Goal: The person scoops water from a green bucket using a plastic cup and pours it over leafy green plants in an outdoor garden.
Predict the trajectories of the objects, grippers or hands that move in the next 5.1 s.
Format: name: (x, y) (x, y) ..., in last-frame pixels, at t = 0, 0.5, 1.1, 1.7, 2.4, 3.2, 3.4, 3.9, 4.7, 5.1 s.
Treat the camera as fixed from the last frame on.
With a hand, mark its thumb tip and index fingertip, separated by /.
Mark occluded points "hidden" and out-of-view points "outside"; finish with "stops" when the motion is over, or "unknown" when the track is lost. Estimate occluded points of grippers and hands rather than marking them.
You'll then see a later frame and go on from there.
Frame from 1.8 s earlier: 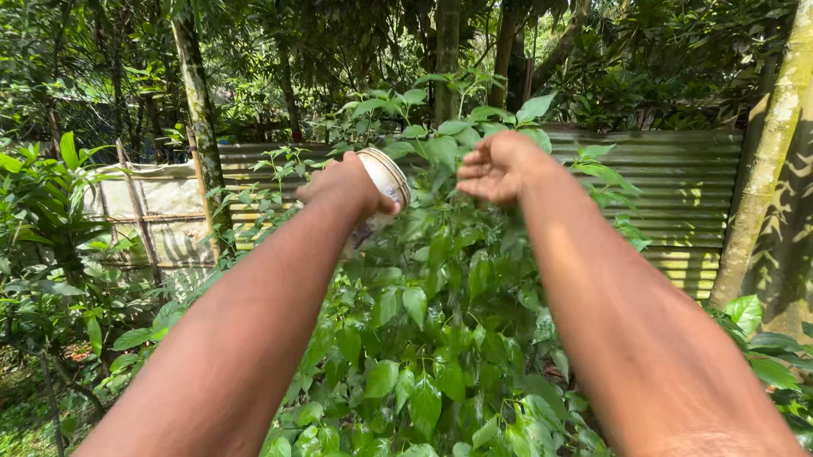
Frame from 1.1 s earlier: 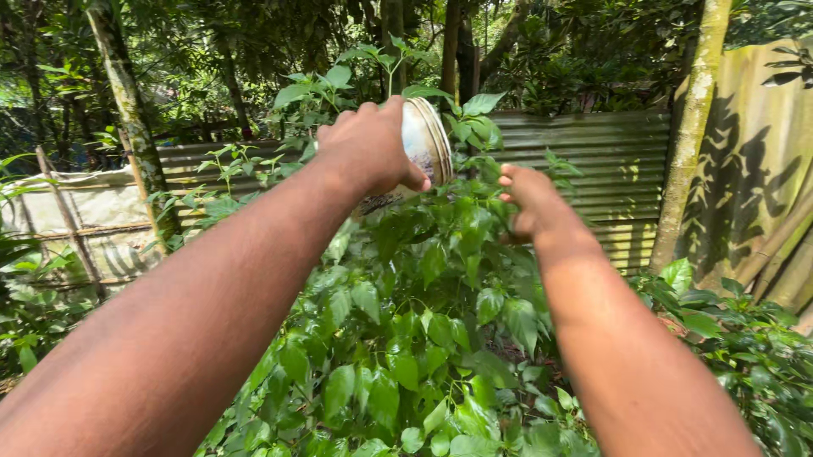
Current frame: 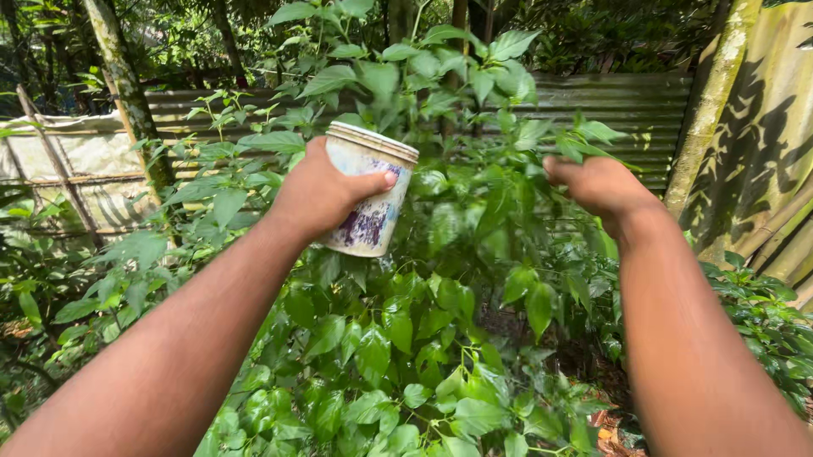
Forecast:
white paint-stained plastic cup: (365, 190) (368, 258) (375, 200) (343, 214) outside hidden hidden hidden hidden hidden
left hand: (389, 184)/(332, 150) (381, 285)/(350, 206) (401, 212)/(414, 180) (356, 236)/(370, 183) outside unknown
right hand: (548, 165)/(551, 177) (460, 266)/(442, 277) (424, 234)/(409, 224) (409, 249)/(410, 263) outside/(162, 454) unknown

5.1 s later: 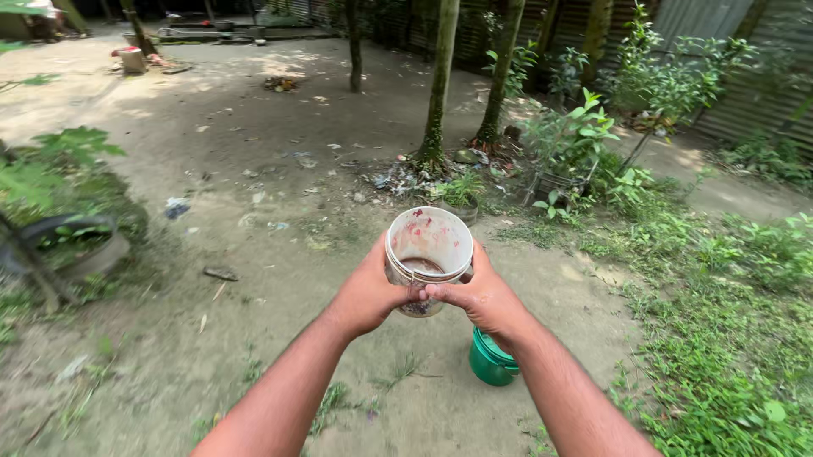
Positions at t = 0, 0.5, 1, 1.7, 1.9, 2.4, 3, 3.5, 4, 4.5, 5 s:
white paint-stained plastic cup: (428, 258) (451, 211) (481, 200) (501, 210) (487, 264) (477, 345) (479, 358) (477, 354) (494, 330) (525, 263) (571, 214)
left hand: (430, 293)/(411, 227) (450, 240)/(443, 190) (474, 219)/(475, 184) (494, 213)/(498, 201) (487, 264)/(483, 256) (477, 346)/(471, 338) (479, 360)/(474, 353) (477, 358)/(476, 349) (489, 338)/(480, 319) (512, 270)/(512, 251) (549, 220)/(563, 204)
right hand: (421, 289)/(441, 230) (443, 231)/(471, 195) (473, 210)/(503, 190) (498, 206)/(518, 211) (486, 249)/(505, 265) (483, 331)/(489, 349) (484, 341)/(489, 361) (479, 339)/(490, 359) (483, 336)/(507, 334) (511, 268)/(542, 270) (553, 209)/(597, 216)

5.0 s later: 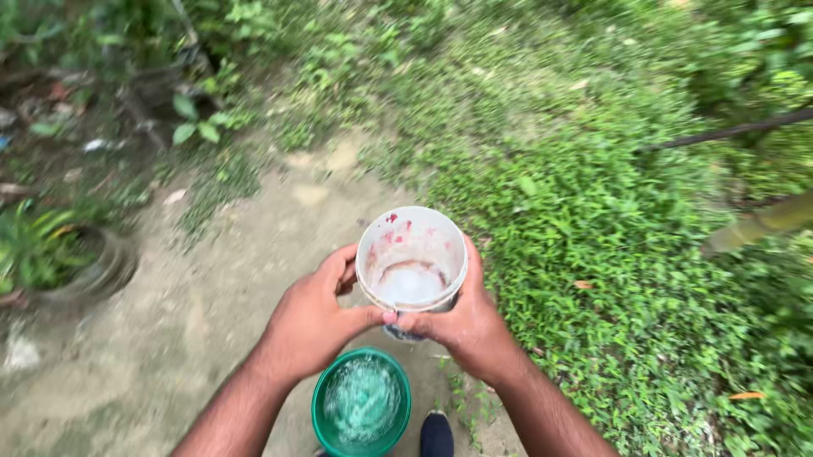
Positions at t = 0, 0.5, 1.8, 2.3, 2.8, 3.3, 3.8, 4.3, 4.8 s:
white paint-stained plastic cup: (410, 269) (611, 299) outside outside hidden hidden hidden hidden hidden
left hand: (392, 316)/(365, 240) (594, 326)/(571, 213) outside outside unknown
right hand: (397, 321)/(440, 231) (605, 340)/(671, 268) unknown

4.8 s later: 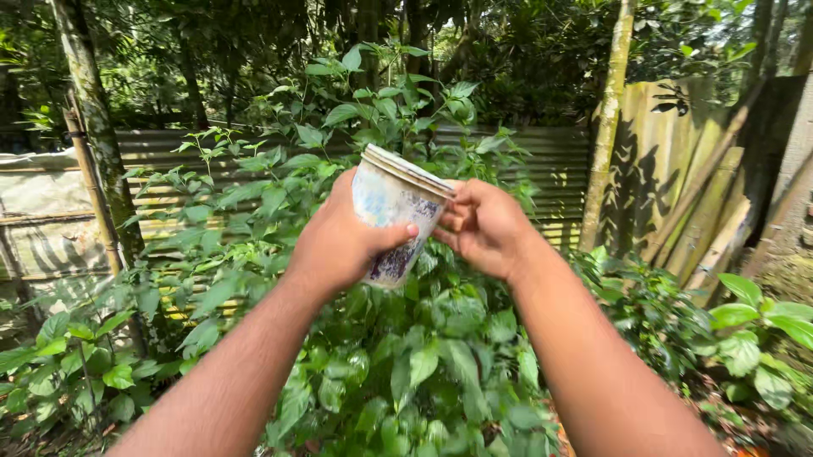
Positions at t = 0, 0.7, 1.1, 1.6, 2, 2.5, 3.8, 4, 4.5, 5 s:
white paint-stained plastic cup: (396, 216) (384, 159) (376, 160) (346, 171) (333, 192) (291, 197) (274, 224) (278, 220) (366, 155) (437, 101)
left hand: (413, 231)/(370, 166) (393, 189)/(370, 130) (392, 176)/(344, 130) (359, 183)/(317, 136) (339, 230)/(318, 150) (308, 220)/(250, 164) (288, 251)/(227, 189) (297, 230)/(243, 190) (383, 176)/(328, 115) (441, 140)/(417, 60)
right hand: (450, 187)/(438, 191) (411, 167)/(398, 168) (416, 171)/(403, 173) (398, 154)/(396, 170) (344, 204)/(323, 194) (336, 194)/(323, 198) (312, 228)/(293, 232) (322, 193)/(308, 200) (429, 109)/(418, 131) (459, 96)/(435, 108)

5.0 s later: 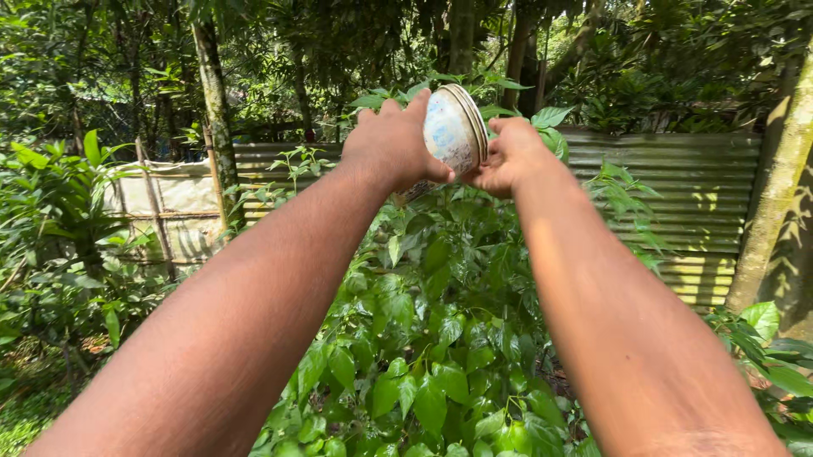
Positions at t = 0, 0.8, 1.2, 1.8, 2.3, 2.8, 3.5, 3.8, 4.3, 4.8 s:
white paint-stained plastic cup: (445, 137) (453, 156) (482, 153) (530, 177) (462, 167) (253, 233) hidden hidden hidden hidden
left hand: (448, 186)/(419, 89) (459, 188)/(425, 119) (491, 186)/(455, 111) (517, 209)/(553, 146) (473, 198)/(437, 130) (278, 251)/(224, 193) unknown
right hand: (493, 122)/(465, 138) (481, 153)/(459, 155) (539, 122)/(524, 139) (573, 194)/(549, 190) (524, 154)/(517, 170) (321, 183)/(328, 212) unknown

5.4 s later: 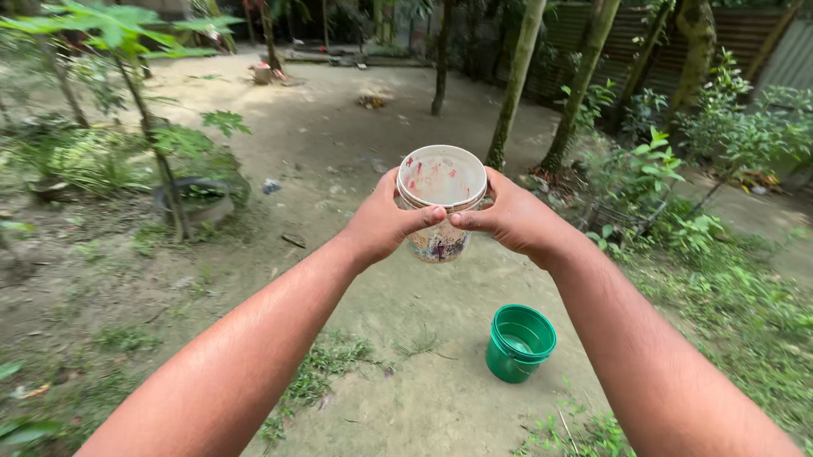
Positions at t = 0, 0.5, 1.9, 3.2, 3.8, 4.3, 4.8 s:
white paint-stained plastic cup: (441, 202) (464, 223) (516, 295) (488, 372) (487, 386) (485, 386) (493, 386)
left hand: (443, 212)/(419, 168) (463, 248)/(449, 201) (514, 300)/(514, 283) (495, 369)/(488, 363) (493, 382)/(483, 379) (493, 381)/(484, 378) (494, 390)/(487, 379)
right hand: (449, 222)/(458, 174) (469, 251)/(483, 211) (518, 305)/(529, 300) (489, 370)/(497, 370) (491, 381)/(497, 385) (489, 383)/(496, 387) (489, 391)/(503, 390)

